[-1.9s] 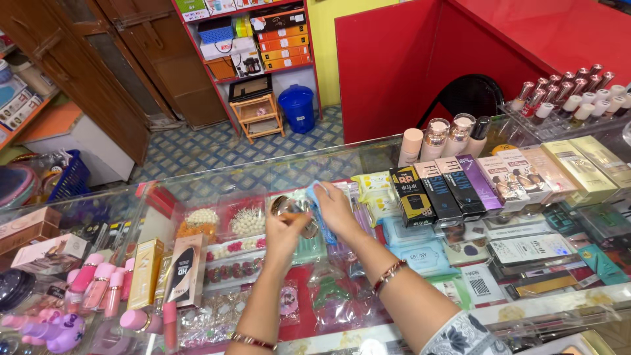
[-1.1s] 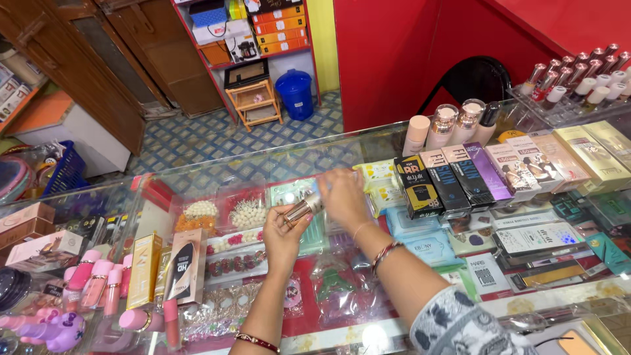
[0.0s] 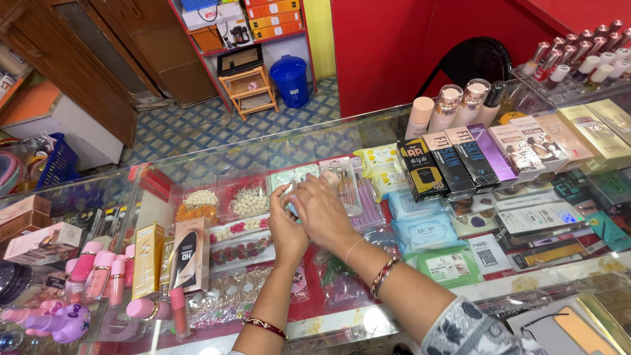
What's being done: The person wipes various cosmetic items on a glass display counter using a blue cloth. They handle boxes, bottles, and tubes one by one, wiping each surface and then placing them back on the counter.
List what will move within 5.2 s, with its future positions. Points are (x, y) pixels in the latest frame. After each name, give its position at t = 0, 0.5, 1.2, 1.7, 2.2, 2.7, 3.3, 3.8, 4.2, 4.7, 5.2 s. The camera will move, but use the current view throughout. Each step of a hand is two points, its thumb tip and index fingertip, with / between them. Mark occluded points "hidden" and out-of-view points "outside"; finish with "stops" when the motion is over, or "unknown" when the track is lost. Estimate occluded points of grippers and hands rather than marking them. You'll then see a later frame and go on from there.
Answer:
blue cloth: (293, 207) (318, 175) (308, 184) (292, 204) (326, 182) (338, 179) (349, 191) (359, 191) (368, 178) (365, 204) (368, 204)
beige bottle with shiny gold cap: (291, 210) (308, 203) (303, 208) (292, 214) (308, 201) (315, 197) (330, 170) (358, 141) (410, 109) (409, 112) (418, 114)
left hand: (301, 202)/(287, 189) (316, 214)/(306, 194) (317, 214)/(298, 196) (308, 213)/(301, 199) (308, 208)/(293, 195) (310, 199)/(295, 188) (335, 173)/(314, 156) (366, 149)/(344, 127) (413, 120)/(390, 102) (414, 125)/(388, 110) (423, 130)/(399, 111)
right hand: (294, 199)/(296, 193) (320, 167)/(323, 164) (304, 180)/(311, 176) (298, 193)/(300, 189) (325, 172)/(331, 172) (328, 173)/(341, 178) (335, 194)/(345, 175) (349, 191)/(361, 177) (356, 186)/(392, 150) (361, 175)/(403, 147) (368, 173)/(407, 146)

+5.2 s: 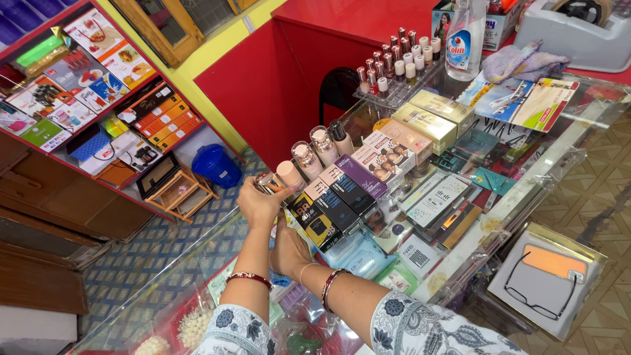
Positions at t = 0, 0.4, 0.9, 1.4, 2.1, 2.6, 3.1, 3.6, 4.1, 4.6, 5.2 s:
blue cloth: (279, 278) (274, 235) (269, 266) (216, 333) (218, 340) (259, 283) (212, 290) (220, 279) (192, 319) (217, 271) (216, 277)
peach and black HD cosmetic box: outside outside outside outside outside outside (201, 330) (186, 337) (195, 313) (176, 338) (180, 339)
left hand: (293, 189)/(267, 183) (294, 190)/(267, 185) (254, 231)/(236, 227) outside outside (244, 303)/(221, 276) (240, 323)/(208, 310) (236, 314)/(202, 311) (205, 318)/(194, 309) (232, 314)/(196, 310) (234, 314)/(199, 309)
right hand: (264, 252)/(289, 207) (261, 248)/(281, 214) (255, 264)/(265, 240) (206, 334)/(203, 305) (208, 333)/(204, 308) (253, 273)/(258, 257) (207, 298)/(212, 279) (226, 281)/(221, 268) (198, 327)/(193, 313) (220, 271)/(217, 261) (221, 281)/(218, 267)

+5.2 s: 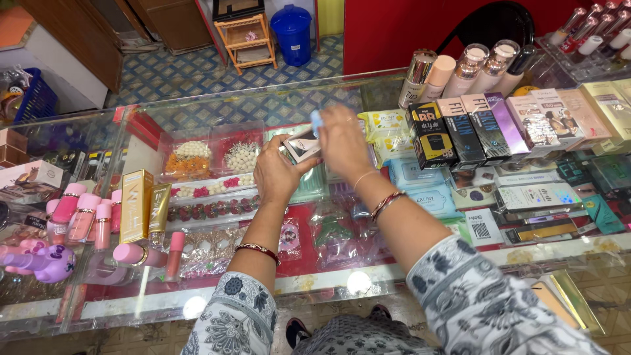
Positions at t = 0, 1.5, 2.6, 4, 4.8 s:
blue cloth: (317, 121) (291, 138) (320, 121) (338, 121) (343, 120)
peach and black HD cosmetic box: (308, 146) (341, 142) (313, 144) (325, 147) (329, 142)
left hand: (318, 163)/(287, 139) (309, 155)/(303, 153) (321, 158)/(314, 146) (331, 172)/(298, 123) (328, 165)/(315, 127)
right hand: (320, 128)/(322, 114) (297, 148)/(298, 128) (320, 131)/(326, 119) (342, 127)/(347, 112) (346, 130)/(348, 113)

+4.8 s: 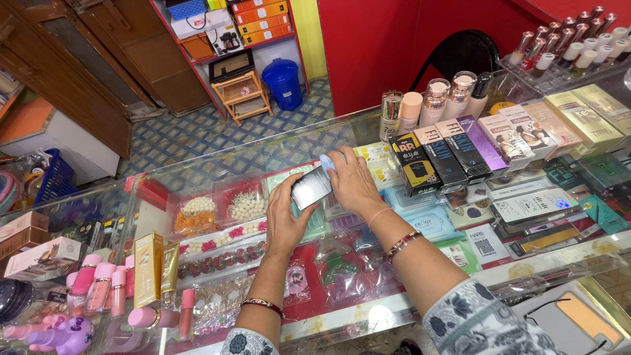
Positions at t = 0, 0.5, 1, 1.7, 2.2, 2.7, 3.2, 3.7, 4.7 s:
blue cloth: (326, 163) (320, 161) (309, 173) (301, 182) (307, 181) (331, 165) (354, 186) (327, 172) (308, 172)
peach and black HD cosmetic box: (315, 185) (314, 189) (304, 194) (299, 198) (302, 200) (317, 194) (321, 182) (315, 187) (302, 188)
left hand: (318, 206)/(300, 174) (315, 205)/(298, 184) (314, 206)/(300, 193) (315, 207)/(302, 197) (315, 209)/(301, 200) (320, 209)/(305, 199) (320, 186)/(298, 169) (330, 185)/(301, 155) (316, 191)/(292, 166)
right hand: (330, 172)/(330, 156) (325, 165)/(322, 151) (310, 174)/(316, 172) (303, 186)/(307, 177) (307, 185)/(313, 176) (332, 169)/(336, 165) (350, 164)/(350, 160) (322, 169)/(325, 163) (313, 179)/(314, 167)

